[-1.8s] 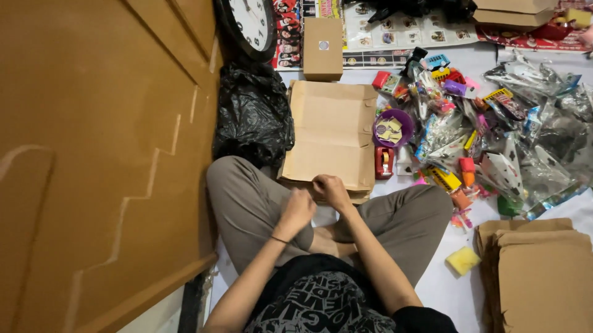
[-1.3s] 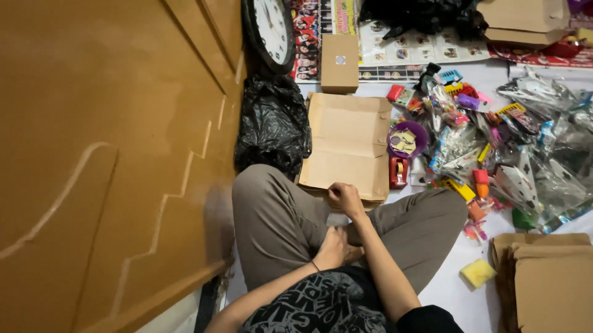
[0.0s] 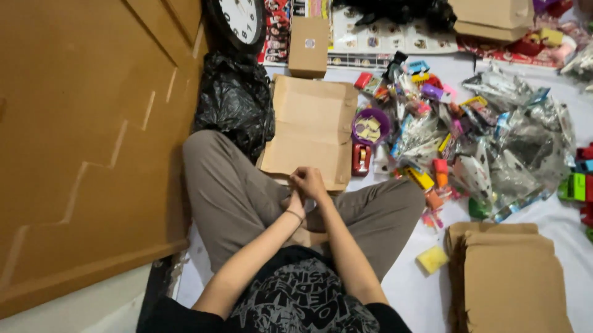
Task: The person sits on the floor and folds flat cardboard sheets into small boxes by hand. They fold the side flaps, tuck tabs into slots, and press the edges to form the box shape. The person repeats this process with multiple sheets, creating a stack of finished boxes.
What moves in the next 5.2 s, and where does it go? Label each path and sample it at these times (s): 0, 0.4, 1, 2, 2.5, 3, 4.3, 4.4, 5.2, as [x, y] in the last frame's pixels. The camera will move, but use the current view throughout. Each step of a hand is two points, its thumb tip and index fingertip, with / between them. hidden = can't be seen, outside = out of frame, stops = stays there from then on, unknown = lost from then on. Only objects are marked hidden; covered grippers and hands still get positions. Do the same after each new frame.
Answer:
brown cardboard box blank: [309, 132] [310, 130] [311, 130] [313, 117] [307, 143] [308, 149] [303, 151] [305, 157] [311, 173]
left hand: [295, 210]/[293, 206] [293, 214]/[292, 211] [311, 192]/[309, 192] [305, 195]/[305, 199] [278, 142]/[280, 145] [290, 124]/[290, 124] [301, 185]/[305, 171] [301, 186]/[301, 182] [316, 191]/[311, 193]
right hand: [291, 177]/[291, 177] [293, 176]/[292, 176] [294, 176]/[293, 176] [307, 142]/[305, 141] [291, 195]/[284, 192] [289, 195]/[291, 192] [316, 182]/[312, 176] [310, 184]/[311, 174] [325, 187]/[325, 183]

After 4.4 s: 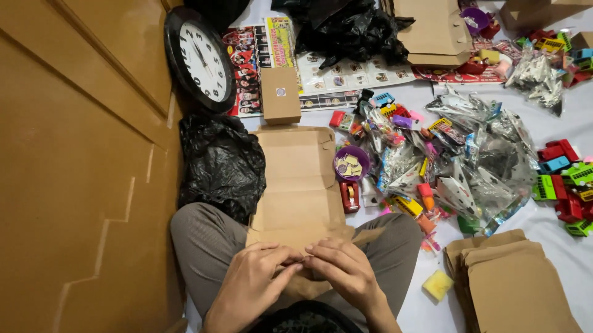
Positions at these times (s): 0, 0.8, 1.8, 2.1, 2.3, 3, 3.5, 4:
brown cardboard box blank: [298, 239] [307, 251] [308, 253] [312, 242] [316, 233] [333, 246] [317, 269] [296, 264]
left hand: [299, 267]/[298, 261] [315, 269]/[311, 273] [284, 235]/[287, 230] [257, 208]/[281, 234] [287, 231]/[268, 195] [296, 245]/[313, 230] [295, 290]/[339, 235] [308, 267]/[303, 271]
right hand: [309, 266]/[308, 257] [323, 262]/[322, 257] [332, 265]/[334, 266] unknown

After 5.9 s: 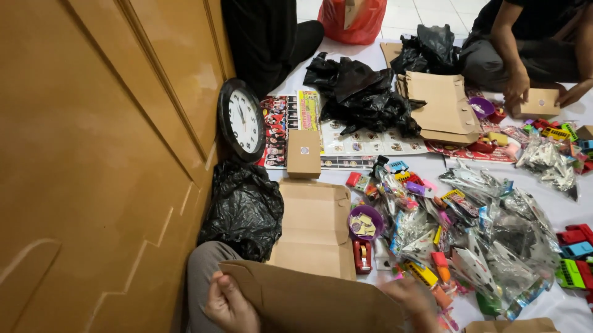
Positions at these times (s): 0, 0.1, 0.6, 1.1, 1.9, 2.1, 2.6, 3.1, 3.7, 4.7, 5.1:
brown cardboard box blank: [315, 301] [314, 299] [325, 311] [332, 318] [336, 315] [335, 318] [334, 319] [336, 309] [337, 311] [335, 316] [335, 317]
left hand: [223, 279]/[239, 286] [226, 279]/[241, 288] [260, 307]/[253, 275] outside/[341, 303] [356, 323]/[346, 292] [339, 307]/[340, 290] [342, 301]/[342, 297] [361, 322]/[350, 304] [359, 321]/[334, 321] [360, 330]/[330, 318] [351, 314]/[332, 313]
right hand: [394, 286]/[382, 283] [371, 288]/[369, 287] [376, 302]/[362, 304] [330, 319]/[329, 298] [348, 303]/[345, 297] [352, 306]/[353, 296] [355, 313]/[347, 296] [349, 318]/[353, 315] [348, 322]/[351, 321] [343, 321]/[342, 314] [345, 319]/[342, 315]

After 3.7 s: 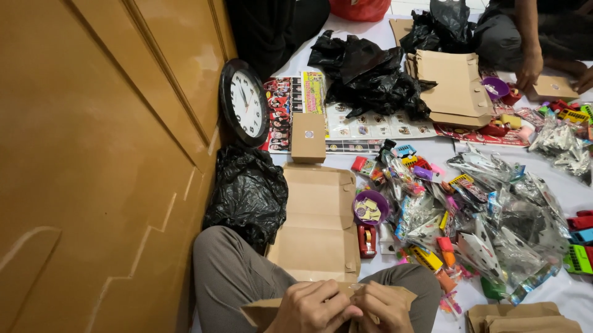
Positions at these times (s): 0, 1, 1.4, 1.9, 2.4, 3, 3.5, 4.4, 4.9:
brown cardboard box blank: [341, 298] [339, 303] [339, 304] [328, 296] [327, 292] [321, 297] [322, 305] [354, 297] [343, 298]
left hand: [363, 309]/[338, 308] [364, 318]/[334, 305] [355, 302]/[336, 301] [329, 279]/[312, 284] [327, 274]/[314, 277] [332, 282]/[322, 282] [347, 293]/[337, 293] [290, 284]/[313, 272] [289, 295]/[293, 290]
right hand: [352, 309]/[355, 308] [347, 308]/[346, 301] [349, 306]/[347, 302] [369, 291]/[368, 257] [361, 295]/[351, 265] [429, 322]/[504, 296] [359, 307]/[342, 281] [425, 290]/[411, 294] [418, 297]/[404, 293]

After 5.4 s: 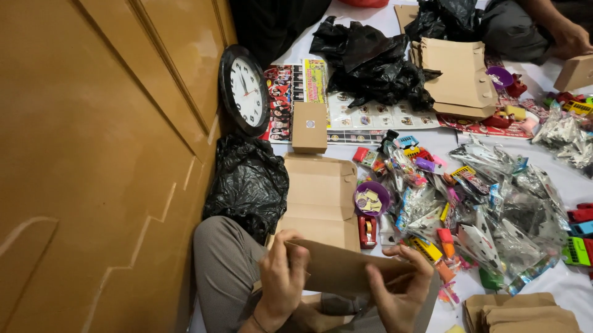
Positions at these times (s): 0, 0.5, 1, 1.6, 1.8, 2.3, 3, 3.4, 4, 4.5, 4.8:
brown cardboard box blank: [345, 270] [344, 250] [329, 257] [333, 249] [332, 250] [334, 240] [347, 246] [339, 243] [343, 250] [343, 252] [343, 239]
left hand: [306, 255]/[300, 236] [301, 236]/[307, 215] [325, 246]/[322, 239] [324, 244]/[319, 233] [318, 244]/[319, 237] [319, 242]/[319, 239] [325, 248]/[327, 246] [322, 251]/[321, 252] [332, 255]/[328, 254] [335, 255]/[334, 251] [336, 257]/[333, 254]
right hand: [371, 267]/[404, 248] [388, 244]/[409, 228] [332, 240]/[327, 227] [361, 227]/[357, 215] [364, 233]/[345, 221] [361, 244]/[350, 235] [337, 253]/[340, 257] [332, 262]/[336, 260] [340, 264]/[343, 264] [340, 263]/[342, 269] [342, 260]/[342, 262]

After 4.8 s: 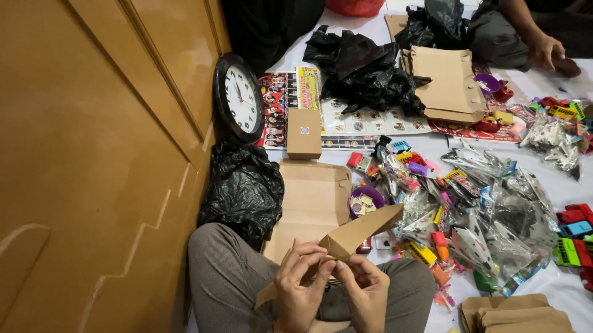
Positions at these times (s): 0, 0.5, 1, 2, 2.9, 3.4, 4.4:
brown cardboard box blank: [338, 242] [338, 241] [338, 244] [339, 246] [332, 252] [350, 245] [305, 238]
left hand: [332, 261]/[328, 258] [330, 261]/[326, 263] [333, 278]/[334, 265] [330, 270]/[337, 260] [267, 226]/[262, 218] [323, 259]/[322, 254] [333, 260]/[325, 256]
right hand: [338, 264]/[338, 266] [343, 273]/[337, 264] [339, 275]/[336, 266] [339, 267]/[342, 266] [390, 256]/[425, 240] [394, 252]/[402, 247] [341, 265]/[342, 258]

